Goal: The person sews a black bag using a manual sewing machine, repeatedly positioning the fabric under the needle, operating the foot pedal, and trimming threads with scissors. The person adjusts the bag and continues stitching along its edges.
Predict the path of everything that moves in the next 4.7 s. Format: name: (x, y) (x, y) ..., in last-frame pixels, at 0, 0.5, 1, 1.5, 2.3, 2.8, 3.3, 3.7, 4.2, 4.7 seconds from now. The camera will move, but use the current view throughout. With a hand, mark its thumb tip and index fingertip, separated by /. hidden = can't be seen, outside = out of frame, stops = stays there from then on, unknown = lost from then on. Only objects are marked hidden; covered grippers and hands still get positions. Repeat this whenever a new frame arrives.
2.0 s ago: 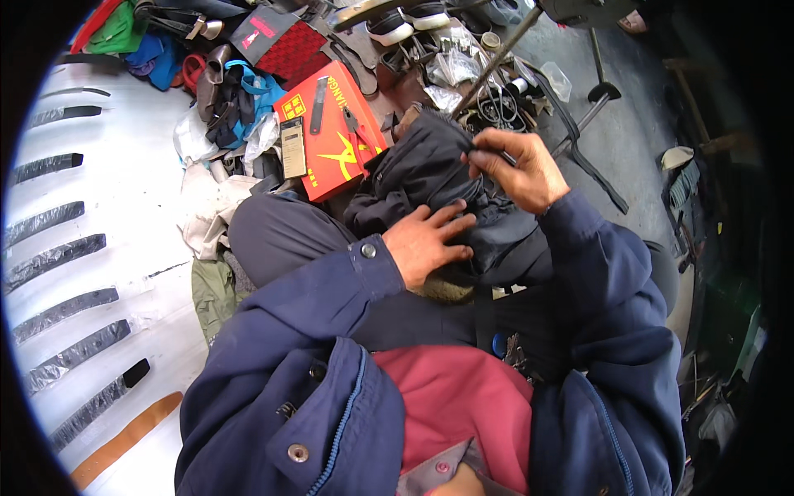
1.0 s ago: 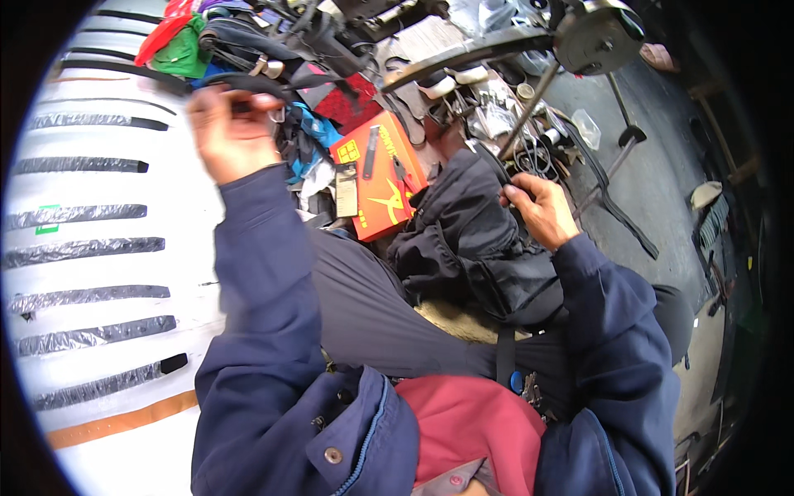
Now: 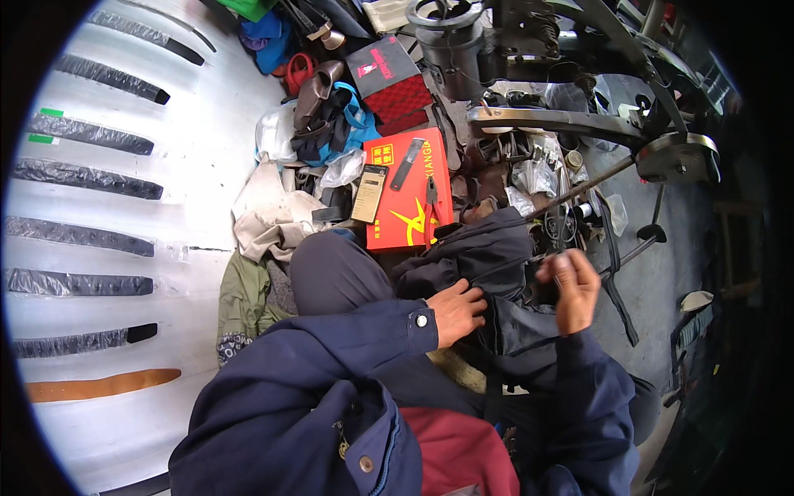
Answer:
black fabric backpack: (490, 285) (494, 282) (496, 271) (510, 308) (528, 284) (478, 267) stops
left hand: (463, 328)/(480, 318) (461, 289)/(482, 269) (458, 266)/(482, 241) (478, 318)/(487, 310) (491, 296)/(502, 283) (468, 319)/(482, 300) (465, 315)/(477, 303) (466, 313)/(480, 299) (463, 305)/(469, 302) (465, 302)/(465, 301)
right hand: (561, 255)/(551, 260) (532, 277)/(532, 276) (498, 301)/(506, 286) (557, 356)/(547, 348) (515, 321)/(510, 314) (476, 323)/(477, 324) (499, 312)/(485, 313) (492, 319)/(488, 314) (493, 311)/(489, 308) (489, 304)/(485, 306)

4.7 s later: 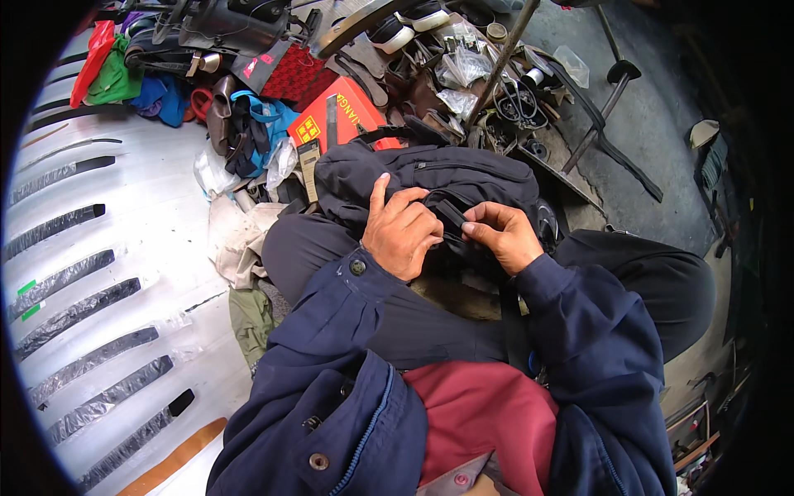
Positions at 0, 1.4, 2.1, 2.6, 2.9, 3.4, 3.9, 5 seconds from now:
left hand: (434, 234)/(433, 234) (435, 233)/(432, 230) (438, 234)/(438, 228) (431, 244)/(439, 229) (431, 244)/(442, 228) (428, 236)/(427, 224) (438, 217)/(460, 208) (440, 238)/(441, 226)
right hand: (465, 224)/(464, 227) (458, 235)/(459, 233) (454, 240)/(457, 239) (452, 244)/(456, 240) (451, 244)/(455, 237) (454, 248)/(457, 220) (460, 242)/(465, 208) (459, 239)/(459, 234)

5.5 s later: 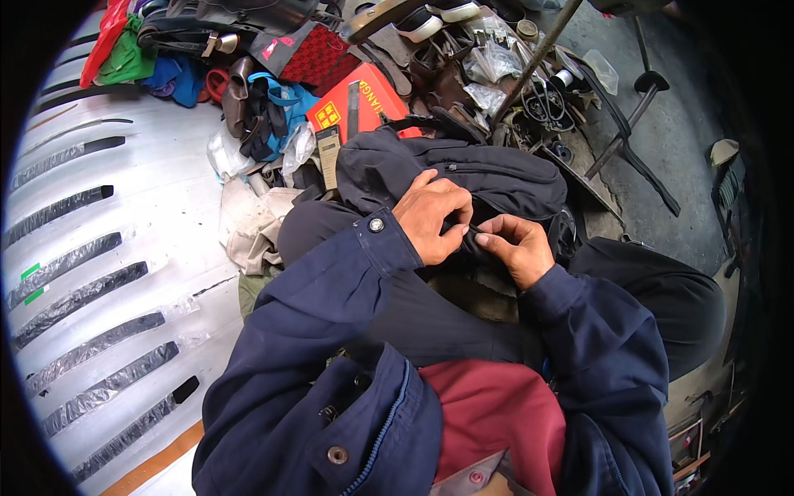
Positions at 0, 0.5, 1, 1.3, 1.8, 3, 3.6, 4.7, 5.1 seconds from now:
black fabric backpack: (462, 184) (461, 183) (459, 184) (458, 184) (459, 184) (408, 210) (399, 132) (405, 128) (419, 118)
left hand: (458, 230)/(461, 220) (455, 227)/(472, 220) (458, 219)/(463, 219) (459, 218)/(462, 218) (458, 230)/(462, 222) (372, 125)/(383, 114) (374, 38)/(383, 32) (379, 36)/(390, 23) (382, 35)/(392, 24)
right hand: (481, 237)/(480, 233) (482, 235)/(481, 232) (480, 237)/(477, 230) (479, 239)/(475, 229) (480, 239)/(477, 231) (395, 123)/(402, 132) (382, 27)/(395, 34) (357, 83)/(337, 32) outside

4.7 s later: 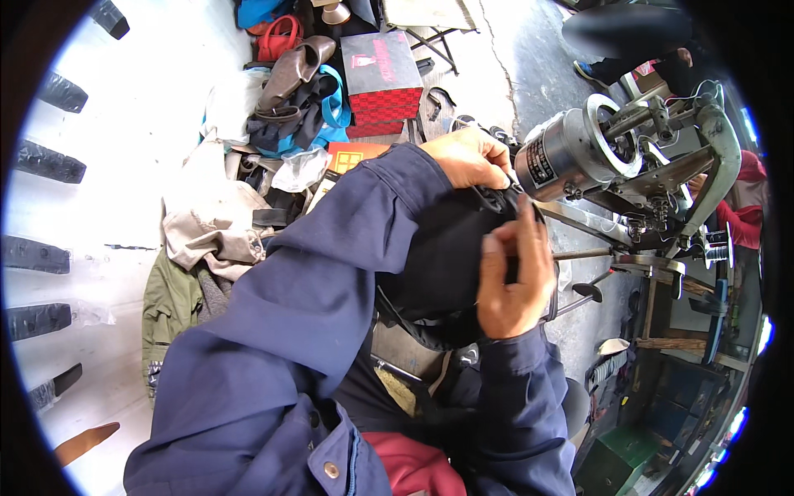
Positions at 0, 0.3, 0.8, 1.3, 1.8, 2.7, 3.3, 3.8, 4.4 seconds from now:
black fabric backpack: (453, 260) (468, 262) (469, 262) (465, 263) (466, 264) (467, 262) (462, 256) (460, 265) (465, 265)
left hand: (498, 186)/(510, 182) (500, 186)/(510, 184) (504, 187)/(503, 186) (503, 187)/(505, 184) (495, 187)/(503, 185) (495, 188)/(509, 185) (504, 175)/(513, 171) (497, 203)/(515, 180) (489, 189)/(510, 174)
right hand: (495, 238)/(522, 195) (588, 227)/(595, 211) (586, 200)/(589, 189) (634, 243)/(633, 236) (674, 276)/(677, 275) (666, 279)/(669, 278) (611, 270)/(610, 273) (610, 268)/(608, 277) (661, 278)/(665, 279)

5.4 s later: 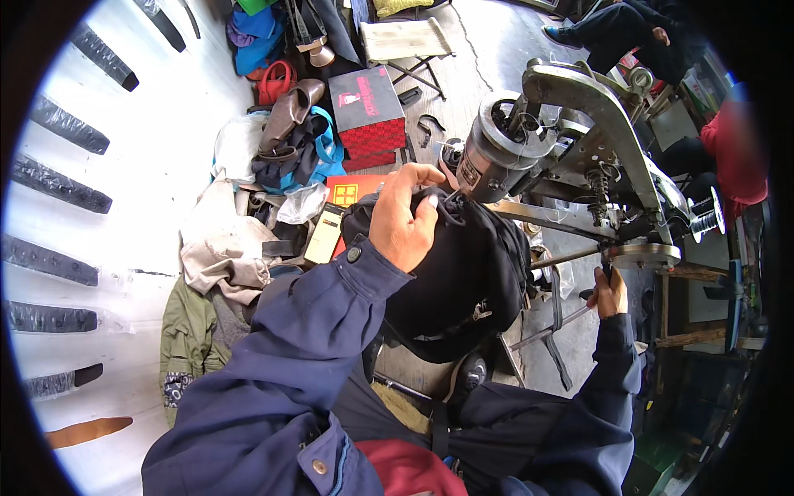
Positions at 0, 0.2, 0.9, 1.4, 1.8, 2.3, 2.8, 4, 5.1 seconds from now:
black fabric backpack: (449, 273) (453, 271) (452, 274) (450, 272) (454, 275) (454, 274) (448, 273) (435, 276) (426, 278)
left hand: (431, 201)/(437, 179) (431, 200)/(438, 180) (470, 215)/(448, 187) (457, 214)/(447, 183) (450, 223)/(444, 201) (449, 219)/(443, 201) (435, 227)/(431, 178) (451, 149)/(466, 130) (426, 283)/(418, 268)
right hand: (600, 269)/(602, 265) (647, 263)/(647, 260) (602, 272)/(609, 262) (600, 273)/(605, 265) (666, 268)/(669, 263) (639, 267)/(639, 266) (605, 274)/(620, 263) (411, 273)/(408, 258) (448, 237)/(439, 243)

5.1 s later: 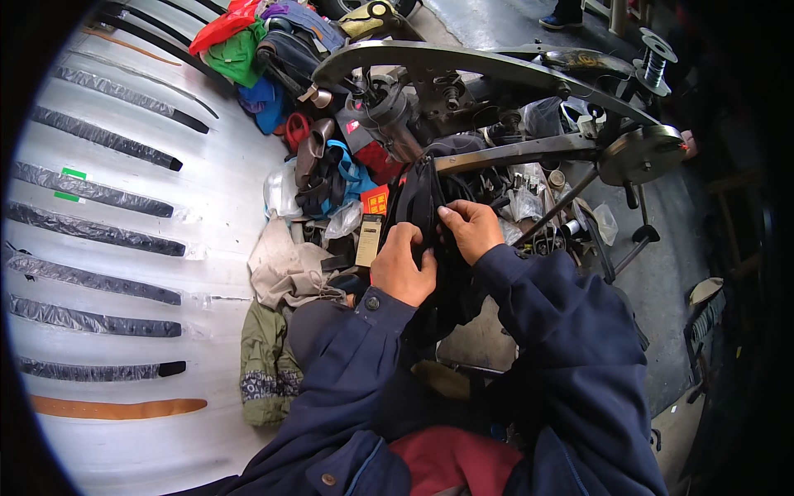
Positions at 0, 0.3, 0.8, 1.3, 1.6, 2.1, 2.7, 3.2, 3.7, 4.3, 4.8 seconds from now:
left hand: (432, 252)/(416, 239) (428, 255)/(417, 252) (434, 262)/(427, 257) (453, 303)/(446, 288) (468, 292)/(465, 283) (468, 342)/(463, 348) (427, 250)/(418, 246) (433, 254)/(429, 255) (435, 256)/(431, 257) (436, 258)/(431, 260) (483, 302)/(481, 299)
right hand: (442, 208)/(440, 216) (443, 210)/(442, 217) (438, 219)/(437, 225) (440, 221)/(444, 227) (439, 220)/(444, 227) (439, 219)/(444, 225) (437, 222)/(442, 226) (439, 223)/(442, 227) (437, 226)/(439, 228) (436, 228)/(438, 231) (433, 220)/(436, 231)

